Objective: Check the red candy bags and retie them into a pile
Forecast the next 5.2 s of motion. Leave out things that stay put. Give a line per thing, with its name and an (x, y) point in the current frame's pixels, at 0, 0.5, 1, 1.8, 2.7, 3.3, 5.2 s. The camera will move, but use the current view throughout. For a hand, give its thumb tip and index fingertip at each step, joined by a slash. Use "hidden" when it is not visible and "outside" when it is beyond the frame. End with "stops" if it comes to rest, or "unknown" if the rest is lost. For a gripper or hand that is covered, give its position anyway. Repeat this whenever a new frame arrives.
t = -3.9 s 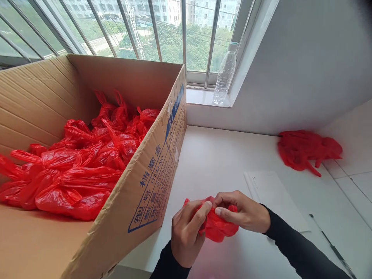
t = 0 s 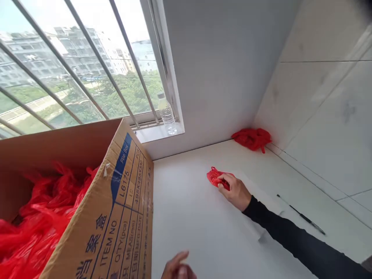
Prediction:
red plastic candy bag: (216, 177) (188, 238) (195, 241) (198, 244) (202, 249) (199, 253) hidden
right hand: (217, 185)/(216, 183) (204, 232)/(192, 229) (213, 221)/(207, 217) (212, 230)/(218, 230) (216, 223)/(216, 228) (219, 218)/(219, 224) unknown

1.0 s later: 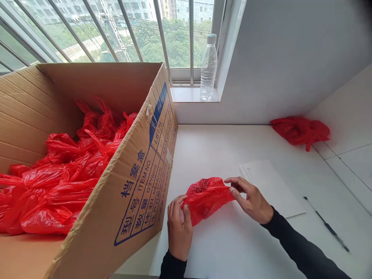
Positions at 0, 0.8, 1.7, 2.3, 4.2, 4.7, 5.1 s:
red plastic candy bag: (206, 198) (212, 202) (219, 207) (220, 210) hidden hidden (216, 230)
left hand: (189, 204)/(190, 196) (195, 208)/(198, 206) (192, 223)/(196, 207) (168, 234)/(182, 234) unknown
right hand: (229, 190)/(223, 185) (229, 196)/(234, 198) (242, 192)/(237, 196) (247, 189)/(243, 194) unknown

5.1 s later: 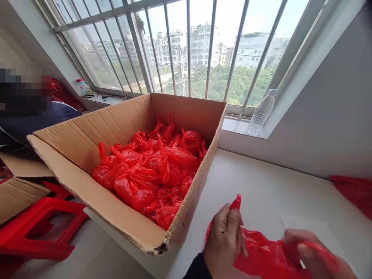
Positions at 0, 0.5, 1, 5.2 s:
red plastic candy bag: (264, 254) (254, 244) (265, 241) hidden
left hand: (239, 213)/(246, 232) (281, 237)/(282, 264) (266, 244)/(266, 243) unknown

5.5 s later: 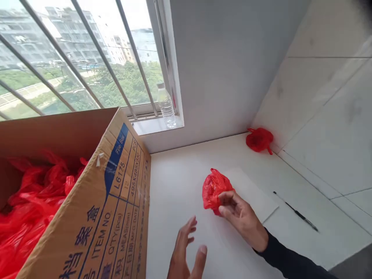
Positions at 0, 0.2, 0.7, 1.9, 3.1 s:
red plastic candy bag: (216, 191) (200, 213) (201, 222) (201, 236) (202, 244)
left hand: (202, 240)/(193, 215) (193, 237)/(192, 224) (175, 239)/(178, 239) (175, 260)/(178, 247) (185, 260)/(176, 265)
right hand: (221, 206)/(218, 200) (216, 230)/(208, 221) (220, 217)/(215, 215) (222, 224)/(228, 228) (219, 216)/(214, 214)

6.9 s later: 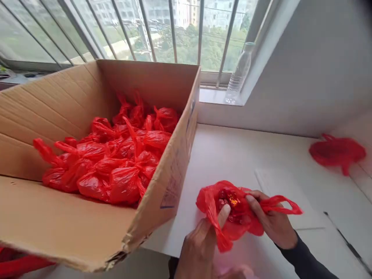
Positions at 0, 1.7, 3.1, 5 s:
red plastic candy bag: (230, 211) (228, 202) (235, 213) (164, 131)
left hand: (252, 266)/(231, 222) (257, 210)/(253, 204) (219, 214)/(229, 193) (169, 106)/(164, 107)
right hand: (248, 200)/(240, 199) (259, 212)/(250, 184) (252, 189)/(249, 192) unknown

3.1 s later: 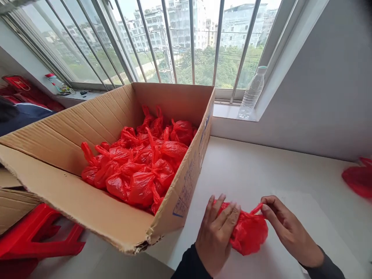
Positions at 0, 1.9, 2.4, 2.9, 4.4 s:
red plastic candy bag: (245, 230) (181, 141) hidden hidden hidden
red plastic candy bag: (360, 180) hidden hidden (355, 152) (249, 205)
left hand: (228, 228)/(239, 207) (187, 120)/(182, 120) unknown

